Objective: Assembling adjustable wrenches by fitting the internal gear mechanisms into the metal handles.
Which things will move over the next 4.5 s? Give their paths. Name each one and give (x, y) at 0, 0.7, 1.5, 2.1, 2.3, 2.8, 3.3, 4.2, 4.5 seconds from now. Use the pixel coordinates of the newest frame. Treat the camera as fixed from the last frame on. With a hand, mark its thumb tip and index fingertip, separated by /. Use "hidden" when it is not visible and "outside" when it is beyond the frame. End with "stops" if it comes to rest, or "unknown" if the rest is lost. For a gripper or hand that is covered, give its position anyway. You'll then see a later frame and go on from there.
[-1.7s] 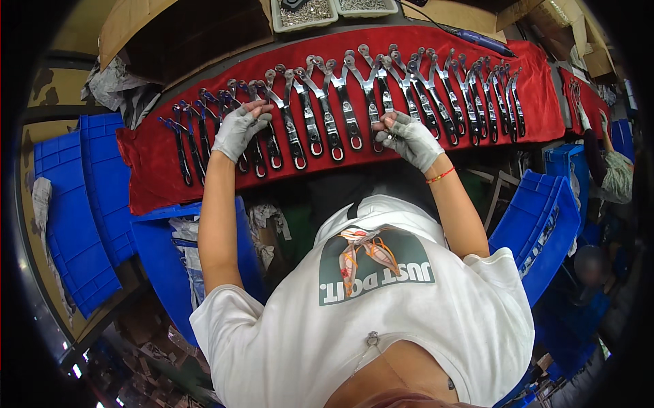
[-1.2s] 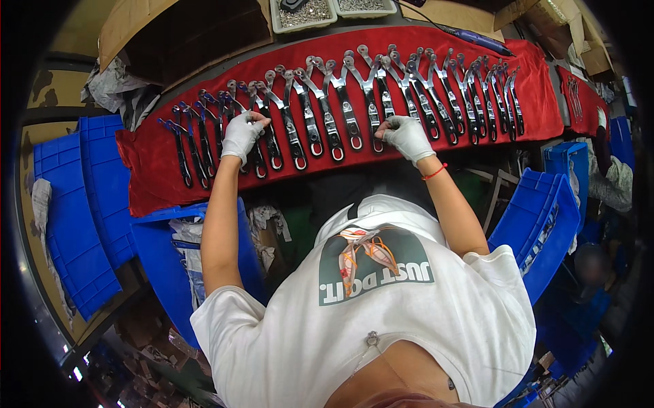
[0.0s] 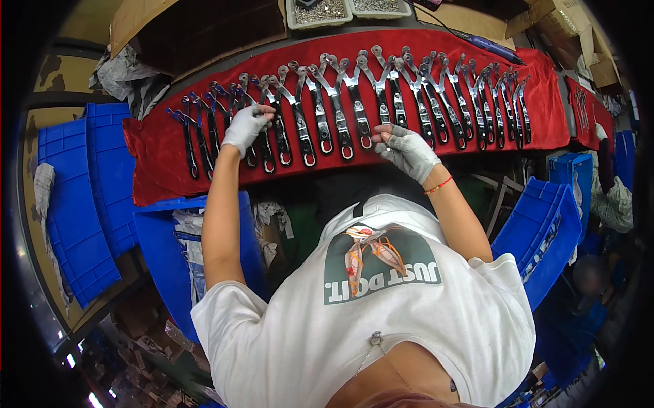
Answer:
handful of small metal parts: (388, 147) (385, 152) (383, 153) (383, 154) (388, 153) (382, 143) (376, 133) (380, 150) (378, 149)
left hand: (273, 114)/(275, 113) (263, 128)/(260, 125) (271, 127)/(267, 122) (263, 130)/(260, 126) (263, 129)/(260, 126) (243, 129)/(248, 123) (244, 123)/(246, 120) (235, 120)/(238, 112) (228, 124)/(231, 119)
right hand: (386, 132)/(378, 130) (384, 141)/(377, 138) (380, 149)/(373, 144) (379, 143)/(373, 146) (383, 141)/(378, 139) (367, 126)/(372, 123) (372, 129)/(364, 126) (375, 138)/(368, 133) (356, 133)/(357, 133)

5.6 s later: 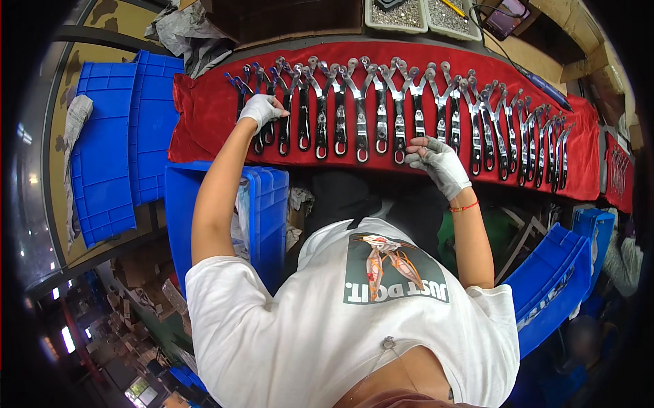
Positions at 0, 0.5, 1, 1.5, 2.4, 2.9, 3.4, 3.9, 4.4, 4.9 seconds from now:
handful of small metal parts: (421, 155) (403, 172) (392, 168) (401, 172) hidden hidden hidden (395, 132) hidden hidden
left hand: (289, 114)/(283, 112) (291, 110)/(288, 106) (272, 103)/(275, 99) (280, 105)/(275, 102) (259, 102)/(263, 100) (262, 118)/(261, 112) (263, 116)/(263, 111) (250, 104)/(257, 100) (249, 99)/(254, 98) (251, 103)/(252, 102)
right hand: (421, 148)/(414, 143) (403, 164)/(401, 156) (392, 158)/(389, 151) (406, 157)/(397, 148) (391, 133)/(398, 129) (395, 129)/(401, 126) (397, 131)/(403, 130) (390, 126)/(387, 123) (375, 139)/(374, 137) (374, 146)/(382, 140)

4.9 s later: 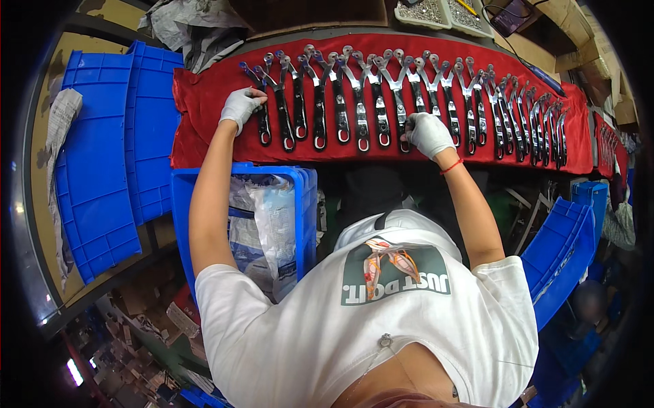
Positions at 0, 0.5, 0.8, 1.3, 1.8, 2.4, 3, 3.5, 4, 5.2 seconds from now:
handful of small metal parts: hidden hidden (413, 136) (405, 140) (402, 134) (403, 125) (399, 129) hidden hidden hidden
left hand: (267, 98)/(266, 97) (260, 103)/(258, 101) (263, 102)/(260, 101) (261, 99)/(259, 100) (251, 94)/(252, 95) (249, 87)/(251, 89) stops
right hand: (406, 138)/(413, 131) (401, 130)/(406, 128) (409, 126)/(405, 125) (403, 129)/(398, 126) (401, 122)/(397, 124) (399, 116)/(394, 116) (396, 113)/(394, 118) (395, 121)/(388, 116) (390, 124)/(393, 118) (372, 134)/(372, 125)

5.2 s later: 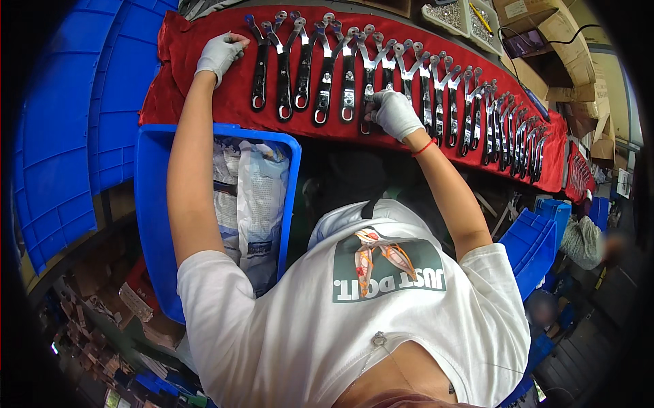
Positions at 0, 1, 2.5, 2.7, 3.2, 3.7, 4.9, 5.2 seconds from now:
right hand: (371, 118)/(373, 109) (357, 82)/(353, 84) (351, 58)/(344, 59) (340, 63)/(337, 60) (332, 62)/(325, 66) (323, 98)/(320, 97) (303, 80)/(302, 78) (306, 84)/(310, 80)

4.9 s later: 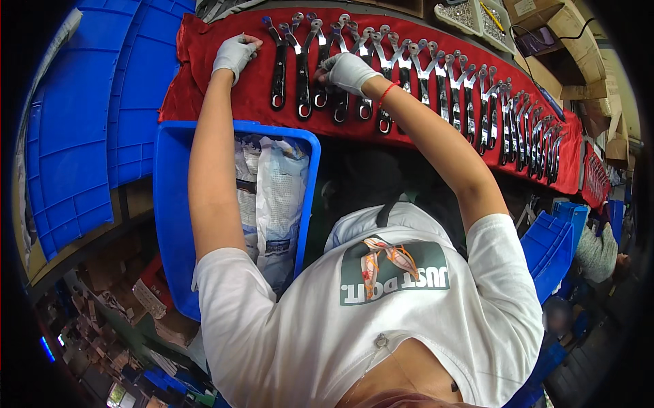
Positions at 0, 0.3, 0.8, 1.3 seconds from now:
right hand: (321, 80)/(320, 79) (324, 85)/(328, 81) (324, 85)/(329, 76) (344, 99)/(350, 91)

